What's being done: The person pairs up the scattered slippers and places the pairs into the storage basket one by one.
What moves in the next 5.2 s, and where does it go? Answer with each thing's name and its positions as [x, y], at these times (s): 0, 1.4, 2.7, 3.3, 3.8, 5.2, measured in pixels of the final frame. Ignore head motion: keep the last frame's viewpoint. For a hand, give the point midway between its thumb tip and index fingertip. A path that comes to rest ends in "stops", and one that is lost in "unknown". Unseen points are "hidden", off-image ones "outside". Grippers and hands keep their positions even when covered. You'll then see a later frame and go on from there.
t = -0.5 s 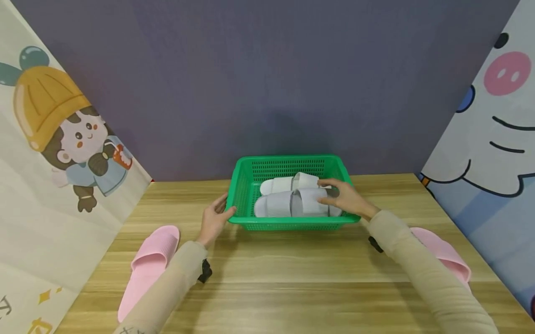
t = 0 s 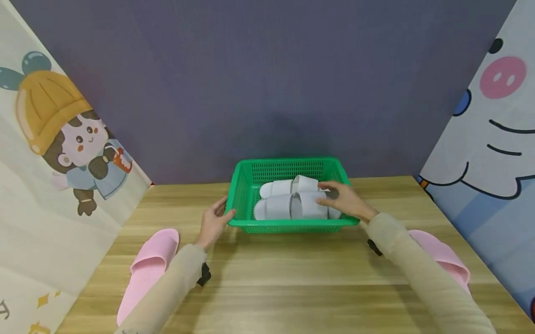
pink slipper: [147, 276] [147, 276] [159, 277] [170, 233] [162, 207] [216, 189]
pink slipper: [446, 265] [446, 265] [440, 282] [426, 252] [424, 226] [402, 174]
left hand: [231, 203] [159, 246] [160, 266] [158, 232] [151, 210] [206, 194]
right hand: [320, 193] [406, 233] [437, 252] [443, 232] [456, 208] [438, 170]

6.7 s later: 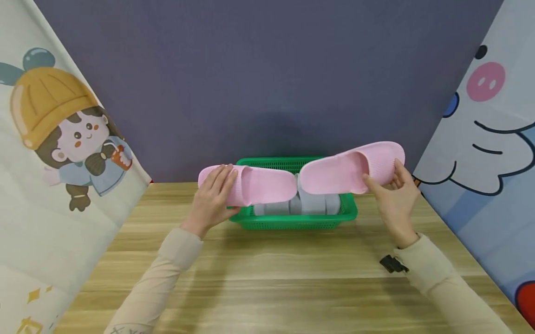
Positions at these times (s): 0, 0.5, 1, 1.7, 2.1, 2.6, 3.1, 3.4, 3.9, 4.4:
pink slipper: [247, 186] [242, 196] [248, 199] [256, 201] [266, 191] [272, 189] [277, 189] [279, 189] [280, 194] [261, 211]
pink slipper: [353, 171] [339, 187] [330, 194] [313, 198] [311, 185] [303, 186] [300, 187] [298, 187] [296, 193] [277, 212]
left hand: [239, 190] [235, 200] [241, 202] [252, 205] [262, 194] [269, 192] [273, 193] [276, 192] [277, 198] [257, 215]
right hand: [386, 167] [374, 186] [365, 196] [346, 195] [339, 181] [331, 180] [326, 181] [323, 183] [319, 189] [309, 216]

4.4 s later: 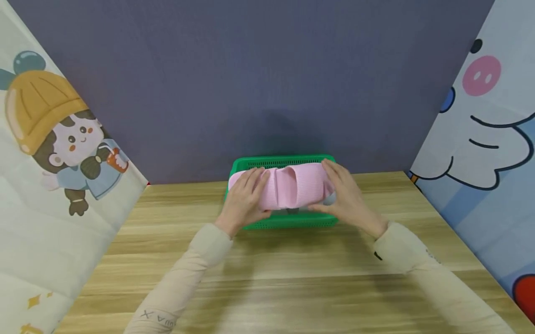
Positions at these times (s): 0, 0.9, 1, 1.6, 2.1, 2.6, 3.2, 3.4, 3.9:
pink slipper: [275, 188] [256, 220] [257, 220] [260, 221] [262, 217] [282, 212] [289, 213] [290, 195] [286, 184]
pink slipper: [290, 186] [268, 222] [269, 222] [270, 222] [272, 218] [292, 214] [300, 214] [301, 195] [296, 183]
left hand: [272, 192] [254, 224] [256, 225] [260, 224] [259, 225] [220, 212] [218, 216] stops
right hand: [318, 186] [294, 228] [294, 228] [293, 229] [296, 225] [315, 225] [323, 223] [323, 205] [313, 189]

